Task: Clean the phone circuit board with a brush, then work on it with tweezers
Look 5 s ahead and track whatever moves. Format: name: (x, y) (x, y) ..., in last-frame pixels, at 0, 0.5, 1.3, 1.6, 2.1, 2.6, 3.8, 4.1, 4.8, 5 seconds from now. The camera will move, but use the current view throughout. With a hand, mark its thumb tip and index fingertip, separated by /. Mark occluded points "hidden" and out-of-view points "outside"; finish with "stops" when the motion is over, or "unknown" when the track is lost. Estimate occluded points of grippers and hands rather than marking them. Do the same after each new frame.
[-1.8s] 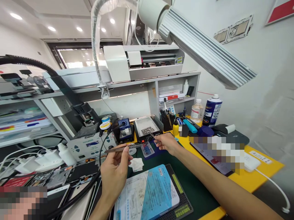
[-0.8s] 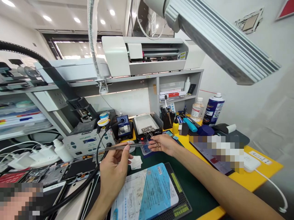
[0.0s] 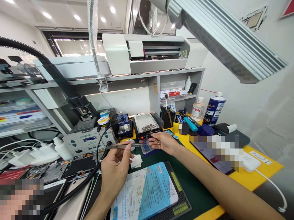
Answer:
metal tweezers with perforated handle: (127, 145) (112, 155) (110, 158) (107, 157) (112, 154) (113, 152) (138, 152) (145, 154) (162, 160) (162, 160)
plain metal tweezers: (153, 136) (151, 131) (149, 127) (149, 127) (149, 128) (149, 128) (150, 128) stops
left hand: (131, 147)/(129, 144) (131, 147)/(130, 144) (130, 146)/(129, 143) (130, 147)/(128, 144) (130, 147)/(129, 144) (130, 146)/(129, 143) (138, 140)/(138, 144) (142, 142)/(141, 146) (140, 139)/(136, 139) (143, 137)/(138, 134)
right hand: (152, 135)/(151, 135) (150, 130)/(149, 131) (150, 128)/(148, 129) (149, 126)/(148, 127) (148, 127)/(147, 130) (149, 127)/(147, 130) (149, 125)/(148, 127) stops

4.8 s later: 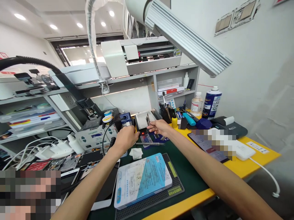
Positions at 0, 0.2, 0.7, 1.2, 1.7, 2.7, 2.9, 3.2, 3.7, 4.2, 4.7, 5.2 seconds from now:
phone circuit board: (148, 120) (148, 120) (149, 120) (148, 122) (151, 119) (154, 126) (153, 132) (153, 146) (151, 148) (152, 152) (150, 153) (149, 152)
metal tweezers with perforated handle: (151, 144) (151, 144) (151, 144) (151, 144) (151, 144) (128, 162) (111, 169) (106, 170) (117, 158) (116, 159) (122, 157) (124, 153)
plain metal tweezers: (151, 124) (151, 125) (152, 124) (151, 126) (154, 123) (157, 126) (153, 132) (153, 146) (150, 149) (150, 151) stops
left hand: (140, 134)/(137, 134) (143, 133)/(139, 131) (143, 134)/(137, 132) (143, 133)/(138, 131) (144, 141)/(141, 138) (126, 159)/(126, 161) (112, 167)/(110, 172) (112, 165)/(111, 169) (120, 155)/(120, 162) (122, 152)/(118, 164) (132, 155)/(128, 160) (131, 153)/(127, 161)
right hand: (149, 122)/(148, 124) (149, 121)/(148, 124) (150, 122)/(149, 125) (149, 123)/(149, 126) (153, 122)/(153, 125) (159, 125)/(160, 129) (158, 132)/(159, 136) (157, 144)/(160, 149) (156, 148)/(159, 153) (156, 149)/(159, 154) (155, 151)/(162, 154) (154, 151)/(160, 155)

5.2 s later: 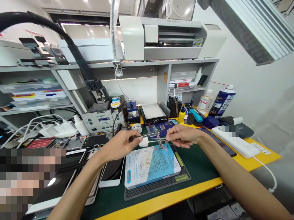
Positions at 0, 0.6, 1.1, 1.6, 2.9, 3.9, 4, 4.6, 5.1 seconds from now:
phone circuit board: (159, 140) (157, 137) (153, 136) (152, 137) (153, 137) (154, 141) (155, 143) (154, 149) (155, 150)
metal tweezers with perforated handle: (145, 135) (143, 133) (140, 132) (140, 133) (140, 134) (141, 137) (140, 138) (139, 147) (141, 147)
plain metal tweezers: (159, 141) (160, 136) (161, 135) (160, 136) (163, 137) (163, 142) (163, 142) (163, 147) (163, 148)
left hand: (144, 138)/(139, 145) (141, 137)/(137, 143) (138, 136)/(134, 143) (137, 136)/(133, 145) (137, 137)/(131, 147) (137, 141)/(132, 149) (135, 143)/(132, 150) (133, 152)/(128, 161) (137, 149)/(132, 157)
right hand: (166, 139)/(171, 144) (166, 137)/(170, 142) (168, 134)/(172, 138) (165, 137)/(169, 141) (168, 138)/(168, 141) (167, 141)/(165, 144) (167, 141)/(166, 144) (167, 146)/(166, 148) (168, 147)/(167, 148)

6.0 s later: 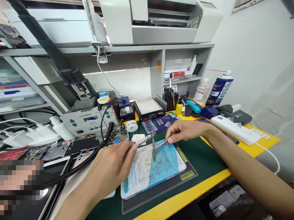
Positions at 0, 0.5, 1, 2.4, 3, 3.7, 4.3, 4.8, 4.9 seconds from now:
phone circuit board: (154, 148) (153, 147) (150, 149) (150, 158) stops
metal tweezers with perforated handle: (141, 141) (138, 143) (134, 146) (134, 155) (139, 154) (137, 156) (137, 155) (139, 153) (139, 153)
plain metal tweezers: (161, 145) (160, 147) (160, 149) (161, 149) (161, 151) (159, 154) (159, 155) (162, 153) (161, 154)
left hand: (135, 149)/(135, 150) (130, 153)/(130, 153) (126, 154)/(126, 155) (129, 162)/(133, 156) (136, 159)/(137, 162) (133, 163)/(132, 167) (129, 165)/(127, 170) (128, 165)/(127, 165) (128, 164)/(128, 165)
right hand: (170, 143)/(170, 144) (168, 148)/(167, 148) (168, 152)/(166, 150) (166, 150)/(161, 151) (167, 152)/(165, 151) (166, 154)/(169, 154) (169, 155)/(173, 155) (173, 153)/(171, 150) (173, 154)/(173, 154)

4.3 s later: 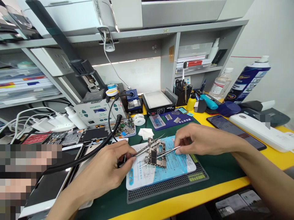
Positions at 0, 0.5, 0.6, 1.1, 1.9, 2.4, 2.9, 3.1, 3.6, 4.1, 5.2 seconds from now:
metal tweezers with perforated handle: (143, 151) (144, 149) (144, 149) (147, 144) (147, 144) (144, 145) (151, 145) (151, 144) (147, 145) stops
plain metal tweezers: (166, 153) (168, 152) (168, 152) (167, 158) stops
left hand: (135, 159)/(132, 163) (134, 159)/(133, 159) (134, 158)/(134, 159) (134, 151)/(137, 150) (136, 150)/(140, 149) (130, 149)/(133, 153) (135, 152)/(142, 152) (134, 151)/(139, 150) (129, 151)/(134, 151) (110, 120)/(109, 122) unknown
right hand: (177, 154)/(181, 154) (182, 152)/(180, 148) (182, 154)/(182, 153) (184, 169)/(186, 167) (182, 173)/(187, 171) (178, 169)/(183, 166) (180, 164)/(187, 165) (179, 165)/(187, 166) (180, 169)/(187, 165) (181, 121)/(193, 132) (176, 114)/(186, 124)

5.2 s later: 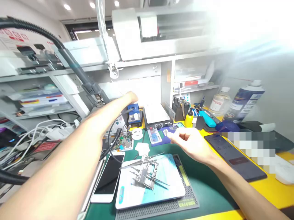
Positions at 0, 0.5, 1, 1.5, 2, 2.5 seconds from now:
right hand: (167, 136)/(177, 146) (168, 133)/(180, 144) (173, 131)/(177, 135) (174, 131)/(186, 144) (176, 135)/(192, 146) (176, 134)/(189, 144)

